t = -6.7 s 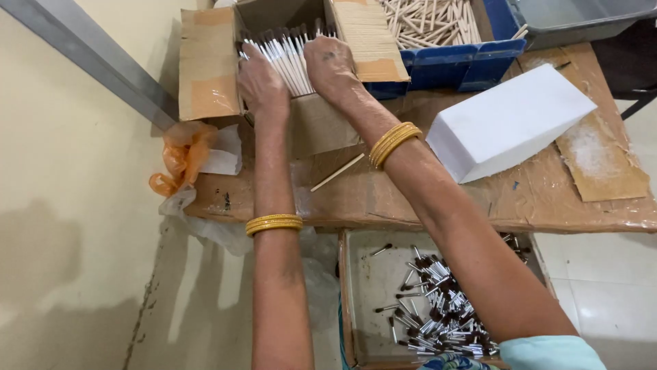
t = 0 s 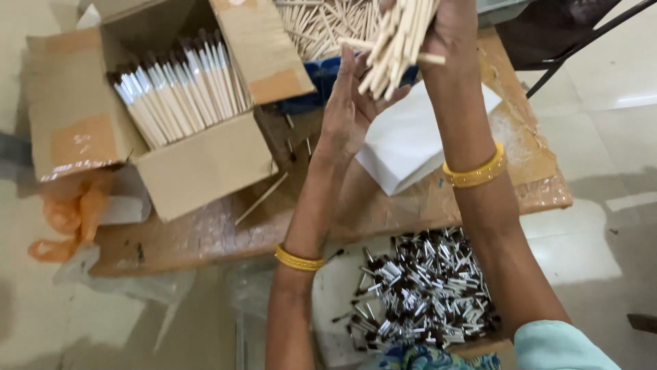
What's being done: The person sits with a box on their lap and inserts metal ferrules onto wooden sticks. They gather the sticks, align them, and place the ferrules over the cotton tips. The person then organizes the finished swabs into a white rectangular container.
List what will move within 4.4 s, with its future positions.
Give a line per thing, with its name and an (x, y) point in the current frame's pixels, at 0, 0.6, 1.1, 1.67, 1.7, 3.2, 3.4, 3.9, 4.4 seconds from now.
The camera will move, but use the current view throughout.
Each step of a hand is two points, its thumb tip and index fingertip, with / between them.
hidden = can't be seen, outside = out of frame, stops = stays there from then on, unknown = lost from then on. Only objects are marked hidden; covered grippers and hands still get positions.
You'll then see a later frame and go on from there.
bundle of plain wooden sticks: (400, 39) (328, 135) (335, 166) (343, 162) (344, 168) (325, 336) (342, 333) (330, 323) (361, 313)
pile of metal ferrules with dark bristles: (429, 291) (429, 291) (429, 291) (429, 291) (429, 291) (429, 291) (429, 269) (424, 274) (438, 272)
left hand: (347, 55)/(384, 49) (277, 148)/(297, 118) (363, 198)/(317, 145) (375, 195)/(314, 158) (375, 198)/(311, 160) (337, 330)/(332, 314) (351, 338)/(352, 327) (345, 330)/(339, 311) (377, 320)/(369, 299)
right hand: outside (309, 163)/(314, 142) (316, 176)/(331, 133) (348, 153)/(333, 154) (350, 156)/(334, 154) (336, 312)/(320, 290) (356, 266)/(361, 238) (357, 304)/(348, 279) (377, 306)/(373, 302)

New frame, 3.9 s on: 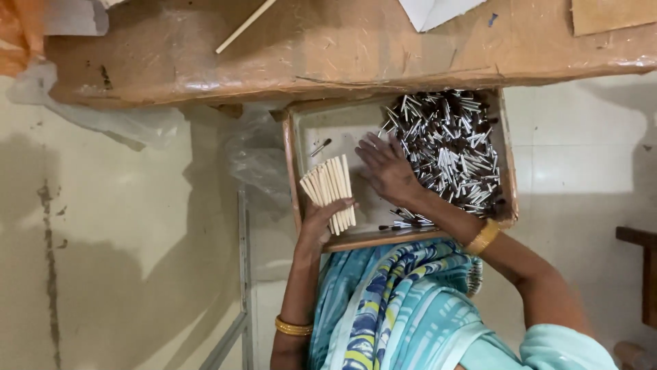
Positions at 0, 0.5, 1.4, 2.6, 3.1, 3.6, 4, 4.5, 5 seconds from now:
bundle of plain wooden sticks: (332, 194) (365, 189) (361, 181) (362, 190) (366, 193) (370, 197) (364, 196) (361, 197) (367, 199)
pile of metal ferrules with dark bristles: (445, 154) (462, 158) stops
left hand: (346, 202)/(342, 185) (381, 196)/(375, 178) (377, 188)/(375, 175) (378, 191)/(374, 175) (385, 199)/(378, 180) (379, 203)/(370, 182) (378, 199)/(371, 183) (376, 199)/(371, 185) (382, 201)/(377, 183)
right hand: (362, 182)/(357, 156) (383, 185)/(379, 182) (389, 207)/(382, 201) (396, 200)/(380, 197) (390, 184)/(388, 175) (385, 189)/(391, 182) (392, 182)/(389, 188) (385, 203)/(385, 193) (403, 177)/(396, 183)

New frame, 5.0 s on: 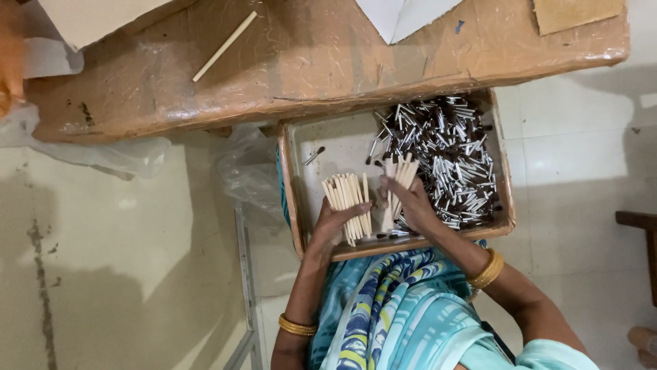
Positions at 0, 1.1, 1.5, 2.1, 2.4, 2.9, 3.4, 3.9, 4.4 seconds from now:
bundle of plain wooden sticks: (354, 206) (359, 209) (355, 212) (367, 210) (367, 211) (370, 211) (359, 218) (364, 218) (369, 217)
left hand: (369, 207)/(363, 190) (372, 211)/(368, 197) (371, 211)/(368, 197) (379, 215)/(375, 202) (375, 215)/(374, 201) (375, 215)/(372, 204) (364, 212)/(367, 205) (367, 217)/(364, 203) (364, 221)/(372, 202)
right hand: (386, 181)/(381, 188) (382, 202)/(382, 196) (393, 187)/(393, 190) (378, 206)/(380, 200) (380, 202)/(379, 198) (377, 208)/(374, 205) (384, 221)/(383, 210) (381, 212)/(379, 206) (394, 220)/(393, 207)

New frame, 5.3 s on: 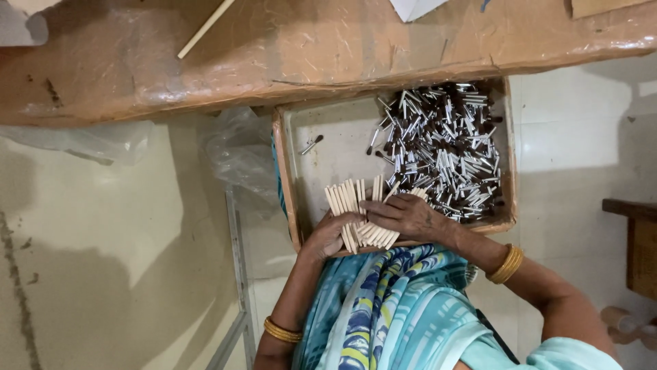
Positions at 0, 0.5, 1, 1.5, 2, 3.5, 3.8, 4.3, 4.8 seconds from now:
bundle of plain wooden sticks: (370, 216) (373, 219) (367, 201) (403, 194) (376, 227) (382, 217) (375, 183) (401, 182) (374, 217)
left hand: (360, 218)/(366, 200) (359, 220)/(366, 192) (369, 213)/(370, 197) (363, 216)/(373, 189) (362, 211)/(374, 187) (359, 218)/(377, 185) (367, 216)/(373, 188) (351, 193)/(359, 173) (355, 207)/(373, 178)
right hand: (385, 239)/(370, 215) (388, 231)/(371, 220) (367, 206)/(370, 193) (396, 199)/(418, 166) (381, 231)/(372, 219) (381, 218)/(368, 207) (369, 197)/(372, 180) (388, 191)/(397, 175) (371, 219)/(362, 205)

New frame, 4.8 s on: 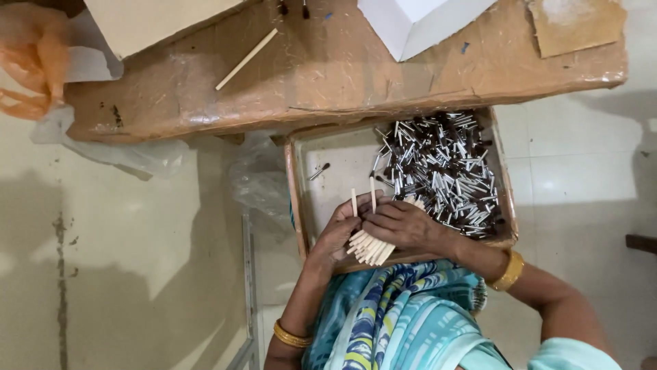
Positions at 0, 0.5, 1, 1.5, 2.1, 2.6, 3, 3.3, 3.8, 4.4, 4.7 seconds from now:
bundle of plain wooden sticks: (382, 232) (397, 168) (535, 39) (510, 84) (528, 122) (531, 68) (528, 71) (534, 65) (546, 66) outside outside
white rectangular box: (421, 23) (421, 23) (421, 23) (421, 23) (421, 23) (421, 23) (444, 12) (438, 7) outside outside outside
left hand: (364, 222)/(380, 196) (371, 156)/(400, 134) (568, 84)/outside (558, 107)/(564, 7) (554, 113)/(566, 74) (449, 81)/outside (415, 87)/(374, 10) (415, 79)/(371, 8) (395, 27)/outside (314, 44)/(319, 30) (311, 39)/(321, 27)
right hand: (380, 235)/(370, 221) (386, 176)/(400, 139) (514, 57)/(507, 29) (481, 102)/(474, 58) (469, 180)/(484, 160) (494, 64)/(506, 61) (491, 65)/(506, 59) (501, 61)/(519, 52) (512, 58)/(524, 59) outside outside

